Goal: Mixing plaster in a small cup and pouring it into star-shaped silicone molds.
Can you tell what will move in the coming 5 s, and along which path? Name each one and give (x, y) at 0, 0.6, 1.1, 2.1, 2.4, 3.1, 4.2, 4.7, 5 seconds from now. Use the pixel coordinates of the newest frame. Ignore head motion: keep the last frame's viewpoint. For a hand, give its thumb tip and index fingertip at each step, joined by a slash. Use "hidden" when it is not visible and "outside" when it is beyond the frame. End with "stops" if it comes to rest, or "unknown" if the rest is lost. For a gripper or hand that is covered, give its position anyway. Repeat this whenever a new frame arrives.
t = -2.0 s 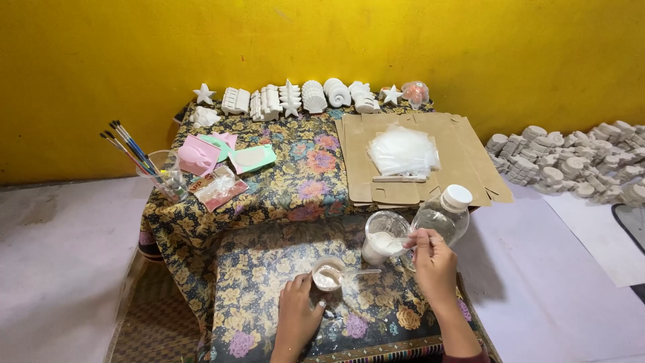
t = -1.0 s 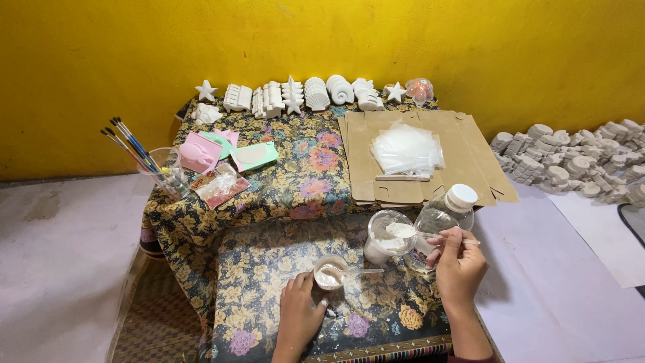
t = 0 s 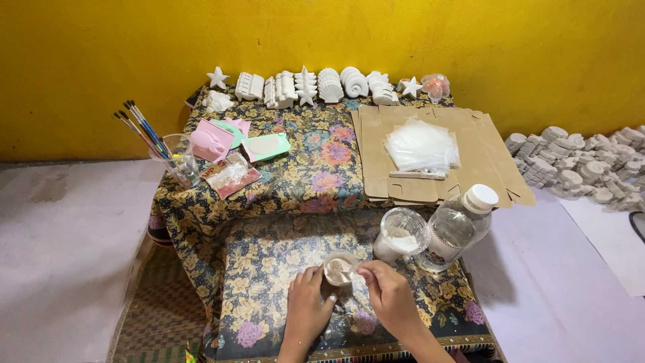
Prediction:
clear plastic spoon: (363, 272) (443, 245) (428, 247) stops
clear plastic spoon: (367, 269) (367, 269) (367, 269) (354, 268) (348, 274) (357, 262) (351, 268) (348, 271) (356, 266)
right hand: (363, 273)/(358, 269) (461, 244)/(450, 246) (408, 268)/(411, 289) (362, 272)/(352, 268) (362, 274)/(349, 274) (358, 258)/(354, 258) (362, 270)/(347, 264) (360, 273)/(347, 266) (356, 265)/(350, 267)

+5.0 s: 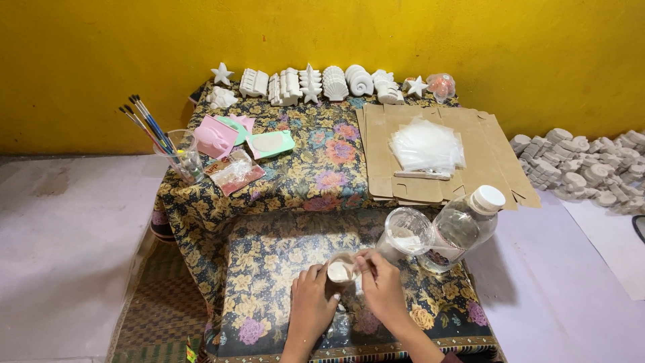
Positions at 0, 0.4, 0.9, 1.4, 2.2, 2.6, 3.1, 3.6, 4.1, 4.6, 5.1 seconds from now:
clear plastic spoon: (359, 264) (349, 269) (347, 271) (349, 269) (347, 269) (350, 268) (355, 264) (349, 272) (348, 273) (357, 267) (358, 267)
right hand: (359, 263)/(353, 266) (354, 273)/(345, 267) (356, 272)/(343, 271) (354, 276)/(344, 274) (356, 274)/(344, 268) (361, 273)/(345, 265) (355, 267)/(354, 273) (355, 278)/(344, 270) (356, 275)/(344, 273) (364, 270)/(353, 263) (364, 269)/(358, 265)

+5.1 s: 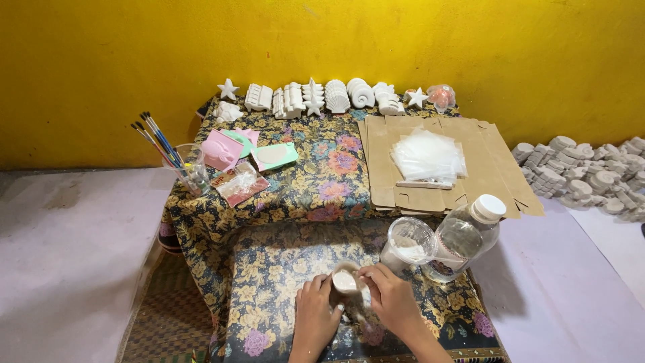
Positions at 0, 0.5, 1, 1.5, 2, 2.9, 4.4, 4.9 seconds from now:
clear plastic spoon: (434, 257) (434, 257) (434, 257) (438, 259) (423, 251) (450, 250) (423, 267) (438, 258)
right hand: (368, 279)/(361, 276) (367, 281)/(356, 275) (367, 271)/(369, 256) (432, 250)/(437, 249) (423, 252)/(419, 250) (460, 246)/(447, 248) (441, 268)/(422, 279) (443, 251)/(476, 238)

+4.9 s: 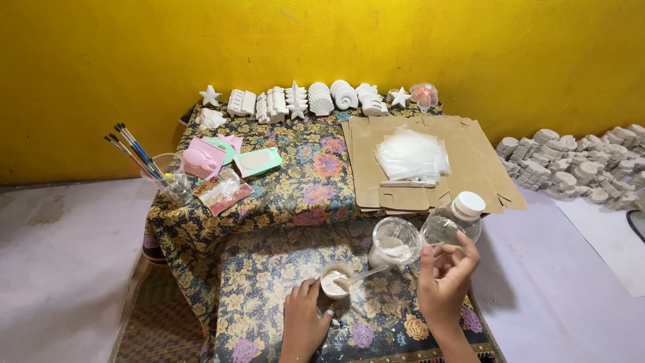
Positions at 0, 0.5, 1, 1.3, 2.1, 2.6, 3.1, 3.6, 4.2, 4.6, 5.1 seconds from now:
clear plastic spoon: (363, 275) (363, 275) (351, 282) (351, 287) (354, 285) (357, 278) (349, 281) (356, 278) (352, 278) (352, 279) (351, 285)
right hand: (426, 249)/(457, 234) (360, 280)/(363, 266) (351, 287)/(349, 282) (354, 286)/(346, 285) (357, 283)/(349, 282) (359, 280)/(351, 279) (351, 283)/(347, 280) (357, 280)/(353, 277) (351, 283)/(351, 285) stops

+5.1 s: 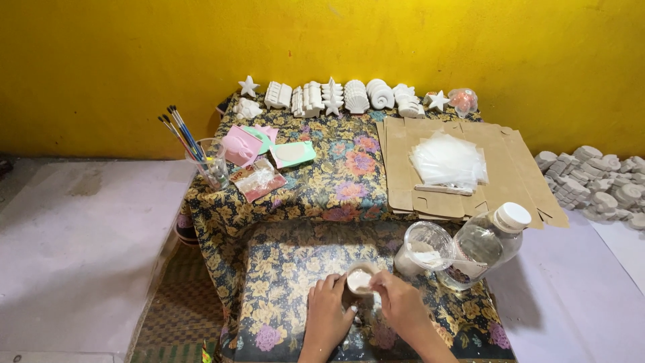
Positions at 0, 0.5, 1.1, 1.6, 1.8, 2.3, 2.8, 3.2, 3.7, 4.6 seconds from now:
clear plastic spoon: (373, 286) (379, 279) (370, 280) (371, 285) (374, 279) (369, 284) (371, 280) (378, 279) (384, 272) (381, 278)
right hand: (377, 286)/(372, 285) (378, 279)/(376, 275) (374, 286)/(368, 285) (375, 284)/(369, 279) (378, 280)/(374, 276) (374, 283)/(367, 281) (375, 281)/(369, 278) (377, 279)/(373, 274) (388, 270)/(383, 274) (382, 279)/(377, 274)

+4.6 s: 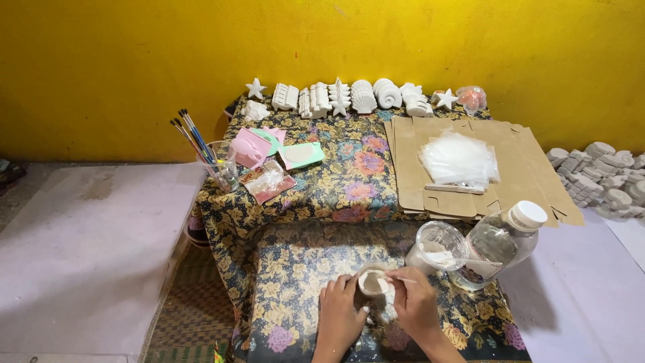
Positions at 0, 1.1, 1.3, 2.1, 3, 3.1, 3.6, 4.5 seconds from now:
pink silicone star mold: (275, 135) (275, 135) (275, 135) hidden (301, 214) (331, 277) (323, 280) (332, 285)
left hand: (363, 307)/(357, 276) (347, 297)/(339, 274) (346, 289)/(346, 282) (349, 287)/(349, 284) (334, 289)/(340, 272) (313, 291)/(337, 273) (314, 293)/(312, 283) (323, 299)/(312, 278)
right hand: (393, 280)/(389, 275) (320, 175)/(309, 156) (301, 121)/(272, 108) (257, 131)/(266, 121) (325, 227)/(320, 216) (328, 301)/(331, 284) (408, 309)/(404, 309) (360, 302)/(367, 275)

